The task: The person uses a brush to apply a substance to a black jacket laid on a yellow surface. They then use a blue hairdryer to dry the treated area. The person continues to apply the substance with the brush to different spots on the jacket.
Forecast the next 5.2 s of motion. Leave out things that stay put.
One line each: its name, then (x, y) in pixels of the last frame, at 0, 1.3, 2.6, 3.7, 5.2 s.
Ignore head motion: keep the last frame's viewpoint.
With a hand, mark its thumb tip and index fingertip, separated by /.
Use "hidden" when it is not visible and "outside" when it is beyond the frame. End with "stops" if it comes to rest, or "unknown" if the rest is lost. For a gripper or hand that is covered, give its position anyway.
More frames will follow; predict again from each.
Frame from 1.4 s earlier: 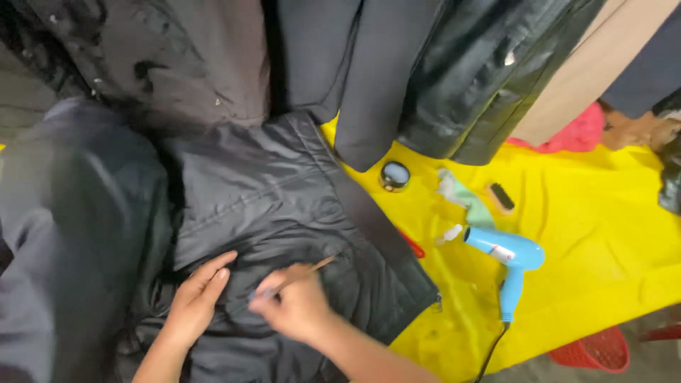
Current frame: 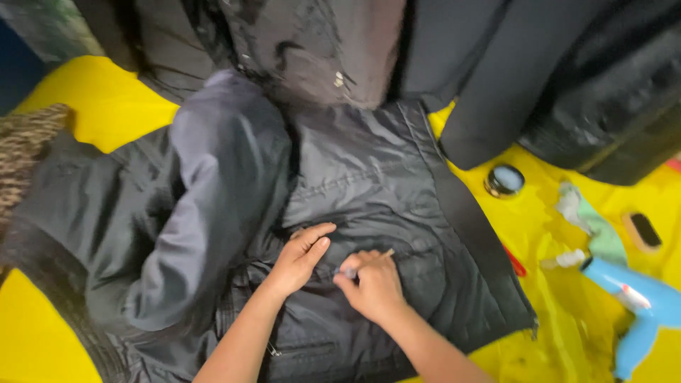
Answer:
thin stick brush with cloth tip: (365, 265) (507, 282) (546, 210) (531, 162) (445, 285)
left hand: (323, 239)/(333, 228) (353, 267)/(347, 238) (392, 288)/(385, 263) (391, 286)/(383, 264) (384, 310)/(381, 262)
right hand: (336, 278)/(345, 274) (451, 264)/(459, 257) (505, 194)/(508, 193) (512, 164)/(513, 161) (403, 275)/(407, 269)

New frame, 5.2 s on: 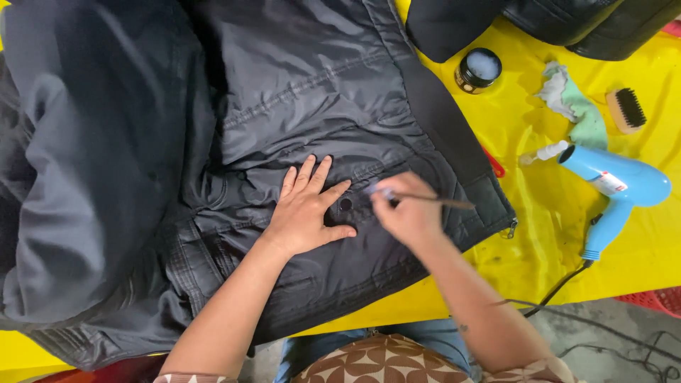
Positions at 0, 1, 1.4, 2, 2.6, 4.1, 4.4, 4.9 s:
thin stick brush with cloth tip: (419, 198) (387, 230) (392, 215) (392, 228) (390, 220) (402, 234) (417, 184) (425, 181)
right hand: (373, 194)/(377, 187) (341, 219)/(343, 212) (365, 204)/(365, 202) (366, 218)/(370, 217) (364, 213)/(367, 210) (362, 227)/(368, 223) (397, 181)/(400, 177) (402, 181)/(406, 174)

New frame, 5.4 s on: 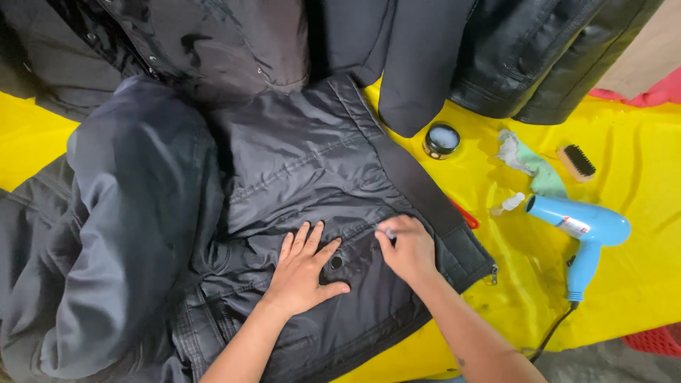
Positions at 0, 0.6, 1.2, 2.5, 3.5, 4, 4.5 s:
thin stick brush with cloth tip: (396, 234) (376, 236) (373, 262) (391, 267) (366, 286) (438, 184) (438, 184)
right hand: (379, 232)/(381, 228) (355, 239)/(359, 236) (349, 256)/(352, 258) (353, 267)/(356, 265) (351, 278)/(345, 274) (482, 219)/(503, 203) (573, 252)/(580, 269)

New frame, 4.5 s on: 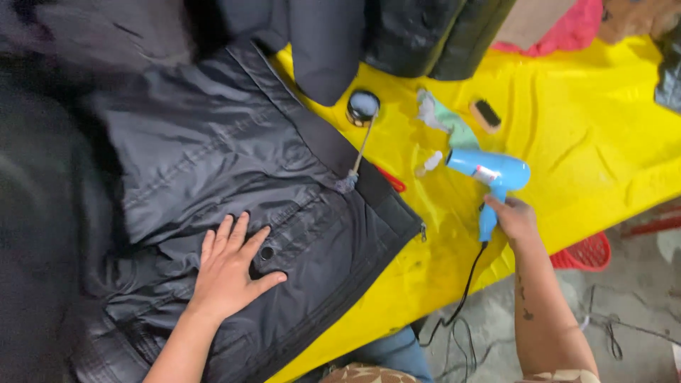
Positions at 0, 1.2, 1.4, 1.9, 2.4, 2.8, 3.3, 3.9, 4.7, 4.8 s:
blue hairdryer: (494, 176) (374, 230) (361, 241) (360, 251) (395, 237) (389, 247) (392, 243) (403, 241) (400, 230) (382, 249)
left hand: (283, 275)/(267, 227) (307, 284)/(304, 219) (329, 289)/(313, 224) (325, 277)/(310, 231) (325, 277)/(309, 226) (313, 261)/(298, 214) (265, 233)/(252, 202) (236, 230)/(220, 200) outside/(231, 352) outside/(227, 351)
right hand: (486, 198)/(493, 213) (384, 274)/(401, 241) (370, 285)/(386, 246) (358, 299)/(369, 289) (400, 285)/(406, 268) (388, 287)/(400, 284) (396, 293)/(401, 294) (404, 295)/(401, 291) (390, 283)/(393, 284) (382, 303)/(382, 302)

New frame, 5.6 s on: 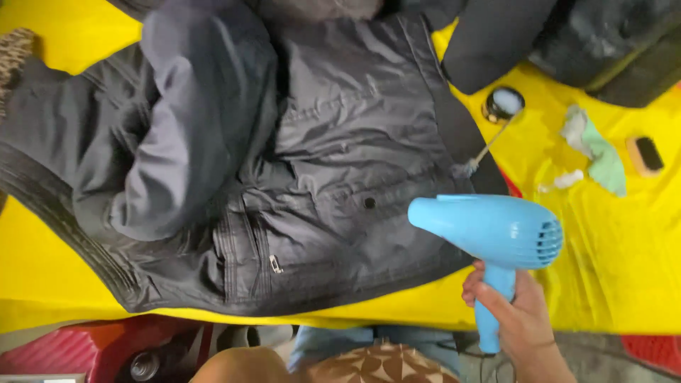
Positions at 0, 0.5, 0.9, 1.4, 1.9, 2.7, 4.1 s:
blue hairdryer: (493, 234) (491, 233) (487, 226) (479, 230) (471, 241) (522, 232) (551, 250)
left hand: (343, 218)/(358, 188) (423, 252)/(417, 209) (416, 260)/(415, 226) (410, 259)/(418, 234) (411, 260)/(414, 241) (412, 258)/(418, 233) (379, 210)/(373, 197)
right hand: (478, 282)/(476, 267) (471, 281)/(470, 282) (469, 272)/(466, 275) (462, 280)/(460, 284) (458, 285)/(459, 285) (499, 277)/(498, 272) (538, 298)/(539, 300)

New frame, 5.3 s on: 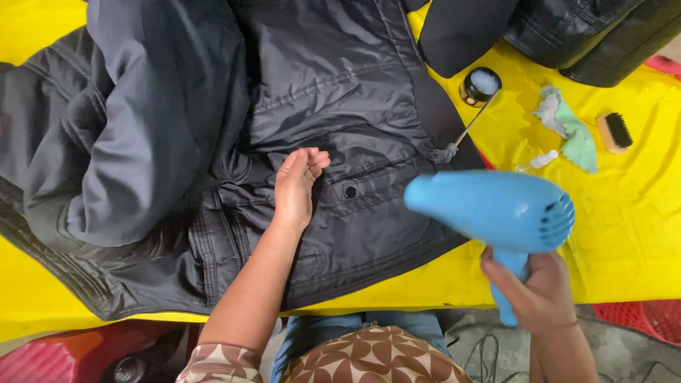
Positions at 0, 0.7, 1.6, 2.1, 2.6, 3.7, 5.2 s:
blue hairdryer: (499, 215) (518, 215) (505, 212) (513, 216) (514, 214) (504, 224) (545, 214)
left hand: (301, 152)/(316, 152) (301, 152)/(316, 153) (283, 152)/(318, 153) (281, 151)/(319, 152) (292, 151)/(321, 154) (304, 154)/(323, 155) (365, 199)/(357, 176)
right hand: (487, 263)/(487, 261) (508, 265)/(502, 261) (506, 267)/(491, 257) (510, 269)/(497, 254) (506, 264)/(496, 257) (493, 271)/(492, 271) (525, 259)/(556, 288)

